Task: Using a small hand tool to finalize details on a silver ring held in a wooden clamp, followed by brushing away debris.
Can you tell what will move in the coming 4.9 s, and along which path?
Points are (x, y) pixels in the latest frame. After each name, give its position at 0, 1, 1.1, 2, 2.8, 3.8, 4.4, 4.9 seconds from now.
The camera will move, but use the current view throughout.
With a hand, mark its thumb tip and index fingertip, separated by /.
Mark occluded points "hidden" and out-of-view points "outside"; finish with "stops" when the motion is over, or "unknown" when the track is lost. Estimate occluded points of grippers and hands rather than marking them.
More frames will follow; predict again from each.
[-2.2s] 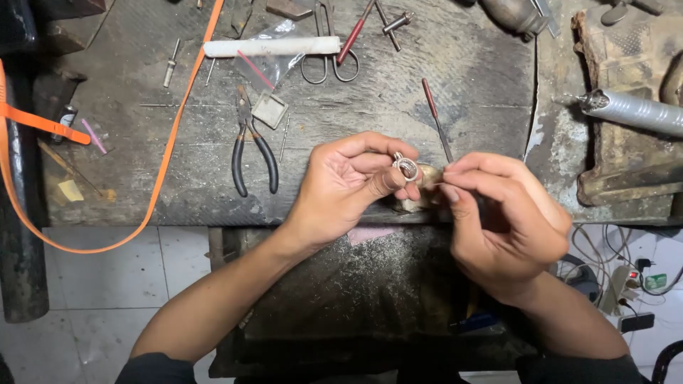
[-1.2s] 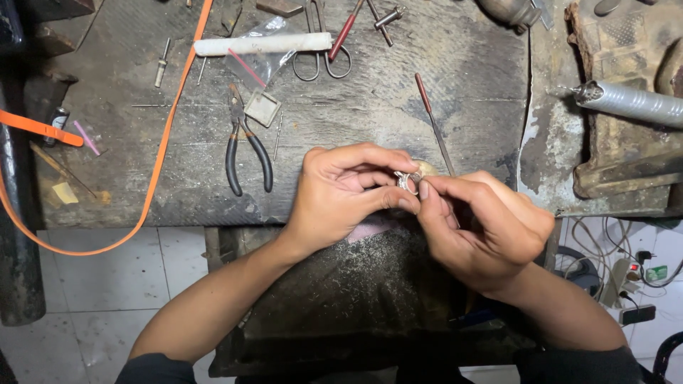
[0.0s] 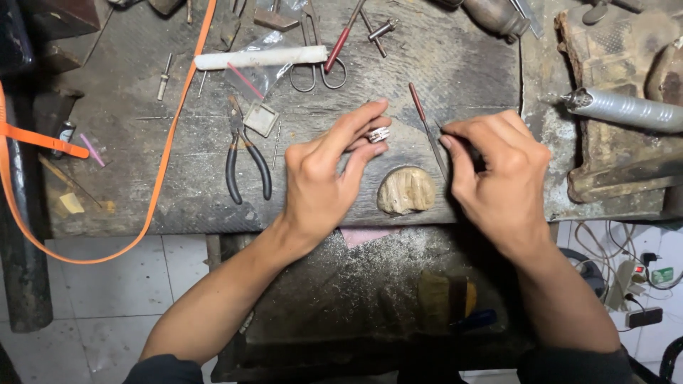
silver ring: (379, 134) (381, 132) (382, 136) (341, 110) (348, 120) (345, 118) stops
red-handled needle file: (429, 134) (429, 134) (429, 134) (429, 134) (425, 135) hidden (397, 136) (399, 137)
left hand: (382, 144)/(379, 104) (387, 149)/(388, 117) (386, 149)/(390, 120) (346, 127)/(329, 117) (358, 139)/(337, 114) (355, 135)/(332, 110) (353, 133)/(330, 108) (355, 135)/(326, 97)
right hand: (447, 134)/(445, 131) (597, 97)/(624, 75) (585, 100)/(610, 79) (456, 167)/(453, 158) (451, 171)/(449, 160) (512, 138)/(488, 127) (413, 152)/(394, 124) (417, 150)/(395, 124)

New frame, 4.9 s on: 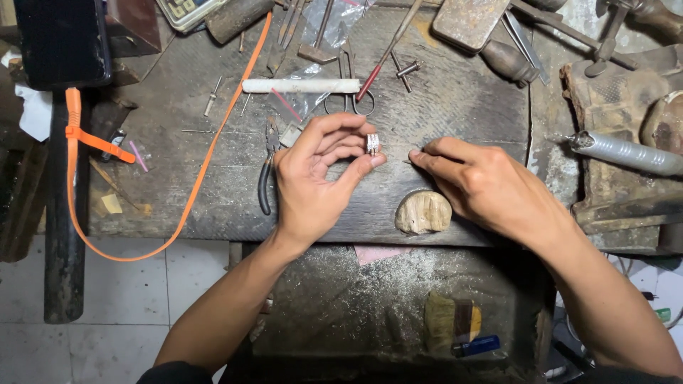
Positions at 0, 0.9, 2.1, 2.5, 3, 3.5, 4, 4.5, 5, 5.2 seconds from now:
silver ring: (372, 144) (459, 210) stops
red-handled needle file: (416, 163) (500, 224) hidden hidden hidden hidden hidden hidden hidden hidden
left hand: (383, 160)/(361, 125) (470, 220)/(466, 204) (467, 220)/(471, 207) (467, 219)/(469, 209) stops
right hand: (433, 176)/(413, 151) (509, 217)/(502, 204) (484, 225)/(477, 214) (483, 224)/(477, 213) (484, 226)/(477, 211) (482, 227)/(475, 215) (479, 236)/(471, 216) (471, 230)/(468, 223) (476, 233)/(469, 217) (478, 232)/(469, 216)

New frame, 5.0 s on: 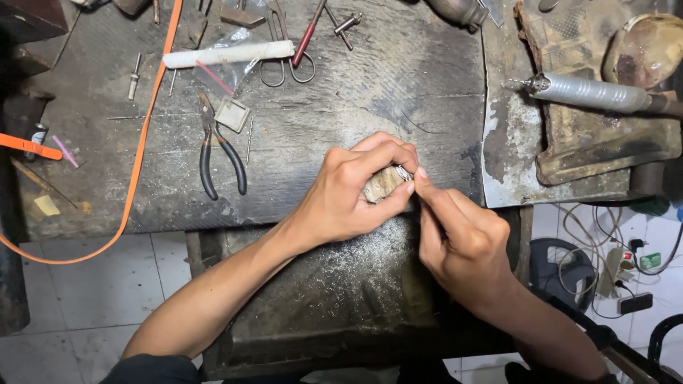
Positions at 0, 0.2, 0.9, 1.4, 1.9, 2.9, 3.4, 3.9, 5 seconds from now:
silver ring: (404, 173) (404, 172) (402, 170) (402, 171) (412, 170) (461, 183) (461, 192) (463, 195) (457, 196)
red-handled needle file: hidden hidden hidden hidden (446, 174) (519, 198) (530, 211) (532, 220) (523, 219)
left hand: (410, 182)/(413, 172) (412, 180)/(412, 171) (410, 178)/(410, 169) (406, 180)/(412, 171) (410, 178)/(420, 157) (456, 197)/(464, 163) (458, 208)/(464, 173) (459, 206)/(468, 174) (457, 203)/(463, 175)
right hand: (425, 193)/(415, 176) (429, 192)/(416, 175) (429, 188)/(417, 176) (439, 203)/(423, 203) (422, 176)/(435, 157) (475, 195)/(487, 179) (473, 205)/(487, 186) (473, 206)/(491, 189) (468, 206)/(485, 185)

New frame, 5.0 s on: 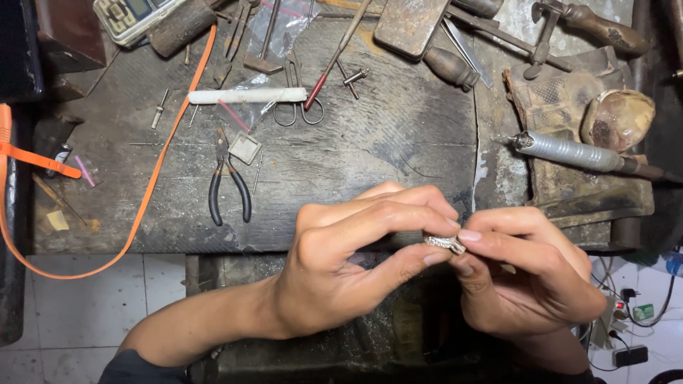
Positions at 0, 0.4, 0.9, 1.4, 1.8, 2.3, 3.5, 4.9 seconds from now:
silver ring: (445, 243) (440, 225) (441, 225) (442, 226) (430, 206) (397, 196) (394, 201) (392, 200)
red-handled needle file: (504, 268) (497, 260) (498, 256) (496, 252) (453, 235) (414, 220) (408, 225) (408, 222)
left hand: (443, 251)/(450, 227) (431, 233)/(443, 204) (432, 241)/(447, 206) (431, 238)/(451, 205) (422, 214)/(442, 187) (393, 193)/(403, 191) (388, 196)/(395, 201) (388, 193)/(393, 199)
right hand: (455, 252)/(471, 234) (449, 241)/(464, 229) (448, 240)/(467, 230) (447, 241)/(467, 231) (444, 220)/(456, 203) (423, 221)/(409, 205) (413, 225)/(399, 204) (423, 225)/(401, 206)

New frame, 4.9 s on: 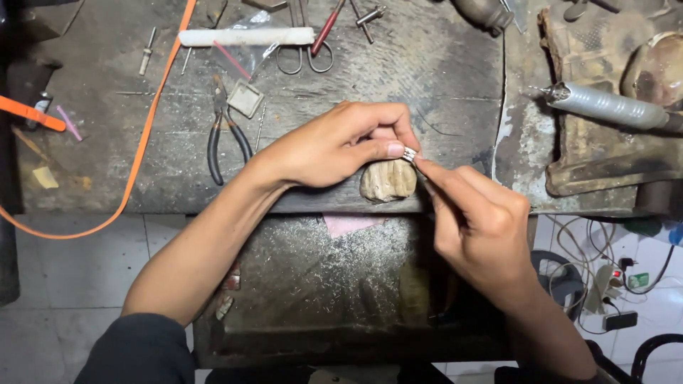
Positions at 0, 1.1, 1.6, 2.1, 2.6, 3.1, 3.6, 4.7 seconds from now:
silver ring: (409, 155) (409, 158) (409, 159) (408, 158) (414, 151) (416, 150) (421, 150) (421, 170)
red-handled needle file: (425, 179) (421, 182) (420, 184) (420, 183) (425, 175) (427, 174) (436, 172) (438, 186)
left hand: (405, 147)/(410, 154) (406, 157)/(401, 158) (404, 154)/(393, 157) (405, 153)/(397, 157) (409, 149)/(438, 135) (412, 151)/(432, 141) (419, 165)/(423, 143) (413, 177)/(429, 165)
right hand: (441, 183)/(418, 161) (431, 181)/(416, 161) (432, 189)/(413, 163) (434, 181)/(416, 164) (440, 174)/(422, 157) (442, 169)/(424, 154) (444, 172)/(432, 154) (447, 189)/(435, 172)

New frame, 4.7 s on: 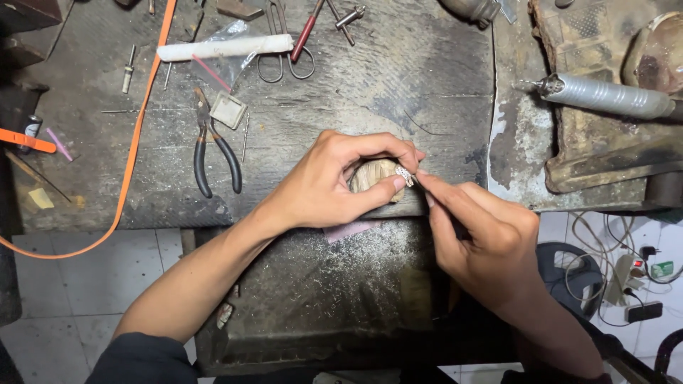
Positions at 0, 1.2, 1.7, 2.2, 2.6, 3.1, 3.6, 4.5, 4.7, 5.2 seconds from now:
left hand: (398, 183)/(414, 169) (397, 183)/(412, 169) (397, 184)/(411, 168) (400, 182)/(411, 171) (399, 181)/(408, 175) (396, 181)/(411, 172) (394, 180)/(408, 173) (394, 186)/(409, 175) (396, 185)/(409, 175) (395, 184)/(405, 180)
right hand: (435, 193)/(421, 176) (431, 189)/(417, 175) (431, 189)/(416, 175) (427, 192)/(416, 179) (451, 202)/(422, 195) (455, 195)/(422, 189) (444, 188)/(419, 179) (448, 200)/(417, 184) (443, 197)/(415, 182) (448, 214)/(420, 197)

